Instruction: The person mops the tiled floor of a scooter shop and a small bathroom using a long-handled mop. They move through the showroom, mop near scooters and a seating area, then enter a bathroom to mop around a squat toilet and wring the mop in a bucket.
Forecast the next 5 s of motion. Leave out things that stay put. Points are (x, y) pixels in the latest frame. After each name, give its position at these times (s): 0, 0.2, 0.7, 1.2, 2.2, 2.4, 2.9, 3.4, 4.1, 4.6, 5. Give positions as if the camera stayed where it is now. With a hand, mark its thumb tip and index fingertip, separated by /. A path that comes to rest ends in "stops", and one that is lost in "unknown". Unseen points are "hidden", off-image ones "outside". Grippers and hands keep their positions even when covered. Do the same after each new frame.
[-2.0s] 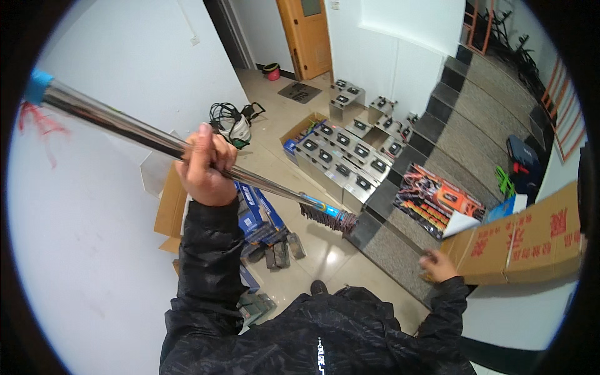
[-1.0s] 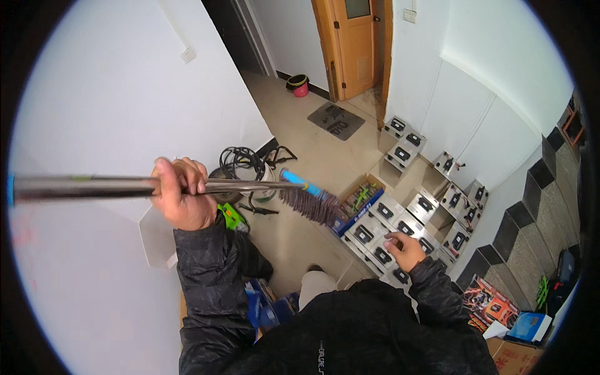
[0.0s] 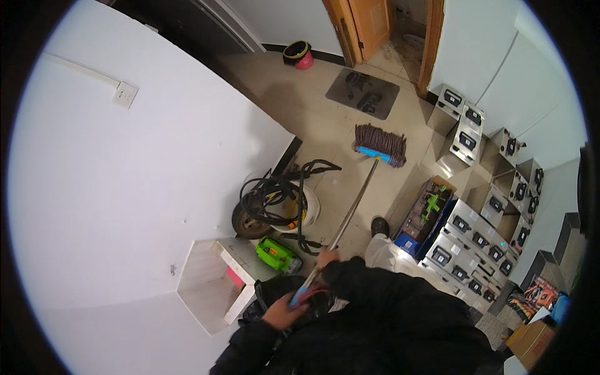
string mop with steel handle and blue fittings: (345, 222) (344, 221) (400, 168) (378, 191) (443, 234) (450, 195) (363, 135) (414, 164) (414, 189) (361, 136) (440, 163)
left hand: (306, 311)/(298, 299) (290, 306)/(281, 299) (386, 243)/(377, 241) (347, 271)/(333, 271) (278, 266)/(274, 264) (280, 277)/(278, 281) (326, 251)/(322, 253) (315, 299)/(314, 304) (302, 303)/(304, 308) (277, 263)/(277, 264) (296, 278)/(293, 281)
right hand: (315, 256)/(320, 259) (304, 260)/(309, 265) (387, 211)/(391, 211) (351, 231)/(355, 233) (482, 307)/(489, 312) (506, 242)/(514, 248) (392, 170)/(400, 182) (461, 206)/(467, 210) (459, 241)/(469, 253) (392, 174)/(397, 176) (502, 201)/(512, 204)

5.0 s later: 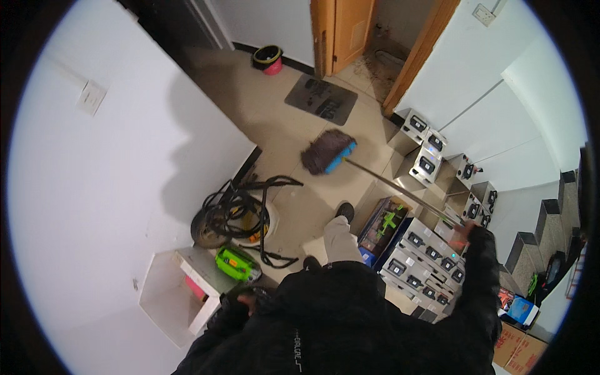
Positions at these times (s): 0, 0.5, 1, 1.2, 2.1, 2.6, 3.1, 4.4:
string mop with steel handle and blue fittings: (398, 189) (449, 163) (442, 114) (432, 115) (392, 16) outside outside outside
left hand: (259, 294)/(256, 296) (295, 177)/(290, 178) (467, 24)/(479, 22) (469, 29)/(480, 26) outside outside outside outside
right hand: (455, 227)/(464, 229) (499, 181)/(499, 170) (489, 131)/(484, 137) (486, 127)/(476, 137) (378, 27)/(382, 33) (350, 27)/(352, 30) outside outside

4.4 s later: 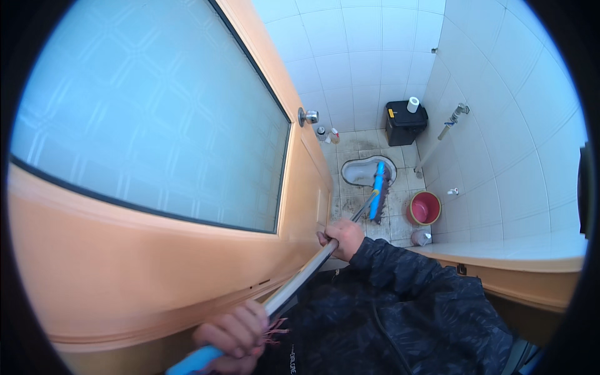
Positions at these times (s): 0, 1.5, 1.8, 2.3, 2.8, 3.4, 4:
string mop with steel handle and blue fittings: (326, 251) (332, 200) (329, 203) (378, 179) (393, 183) (393, 209) (390, 239)
left hand: (218, 365)/(239, 353) (295, 160)/(282, 169) (295, 149)/(289, 156) (186, 216)/(199, 231) (187, 193)/(204, 208) (253, 258)/(267, 260) (255, 322)/(272, 308)
right hand: (329, 244)/(329, 239) (337, 219)/(340, 229) (324, 225)/(324, 228) (370, 189)/(368, 193) (389, 187)/(387, 192) (400, 210)/(398, 214) (407, 221)/(405, 225)

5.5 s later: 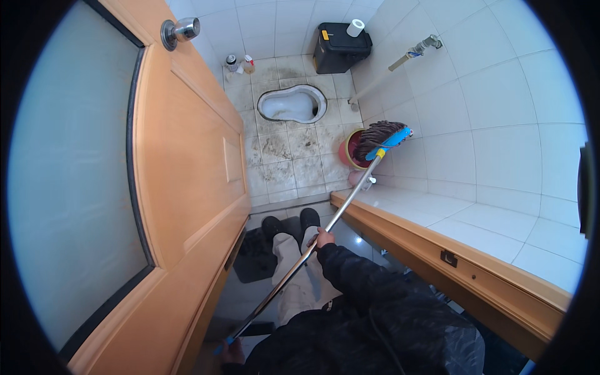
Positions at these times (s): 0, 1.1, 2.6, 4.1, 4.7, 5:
string mop with steel handle and blue fittings: (314, 246) (305, 232) (315, 204) (304, 74) (299, 59) (301, 66)
left hand: (221, 340)/(227, 338) (234, 317)/(245, 317) (303, 228)/(291, 228) (284, 18)/(282, 20) (289, 16)/(286, 16) (296, 21)/(296, 19)
right hand: (318, 228)/(318, 231) (308, 211)/(308, 212) (397, 147)/(401, 155) (349, 62)/(357, 63) (324, 128)/(330, 132) (349, 141)/(353, 146)

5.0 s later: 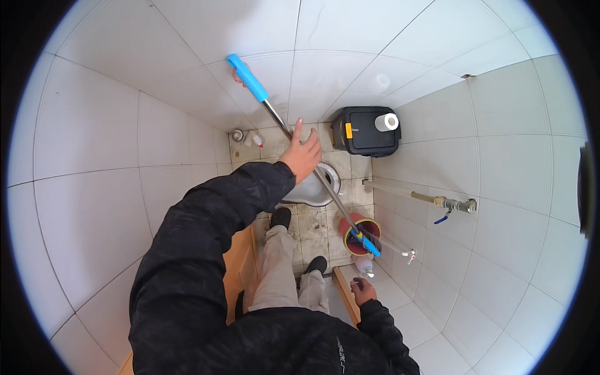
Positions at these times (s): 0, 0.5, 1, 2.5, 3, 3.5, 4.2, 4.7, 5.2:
string mop with steel handle and blue fittings: (316, 171) (308, 173) (316, 150) (293, 177) (300, 176) stops
spray bottle with white trigger and red nozzle: (257, 141) (257, 141) (257, 141) (275, 182) (326, 251) (353, 268) (356, 264) (356, 265) (351, 264)
left hand: (314, 156)/(314, 148) (297, 164)/(296, 160) (269, 192)/(274, 189) (276, 188)/(271, 183) (328, 256)/(316, 250) (331, 274)/(323, 273) (294, 309)/(291, 306) stops
right hand: (351, 284)/(354, 281) (350, 287)/(356, 284) (321, 181)/(326, 174) (315, 185)/(325, 165) (322, 265)/(339, 243) (363, 255)/(363, 257) (363, 249)/(366, 249) (365, 249)/(367, 251) (359, 247)/(360, 250)

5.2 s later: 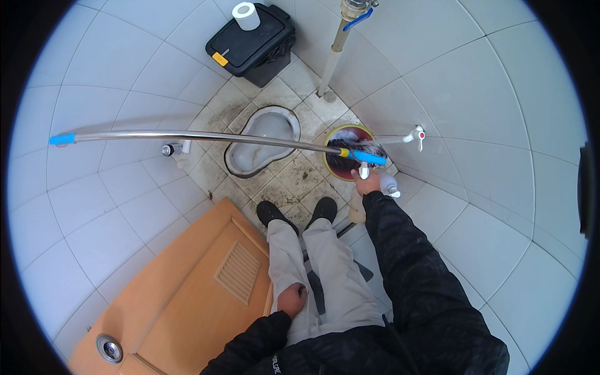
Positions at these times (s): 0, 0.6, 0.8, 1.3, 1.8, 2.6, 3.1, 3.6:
spray bottle with white trigger and red nozzle: (360, 197) (349, 199) (346, 202) (346, 206) (355, 205) (338, 204) (341, 208) (345, 205)
right hand: (353, 170)/(361, 172) (340, 179)/(348, 178) (337, 187)/(346, 182) (335, 188)/(342, 184) (346, 183)/(353, 181) (346, 183)/(353, 187) (347, 185)/(354, 189) (353, 180)/(359, 183)

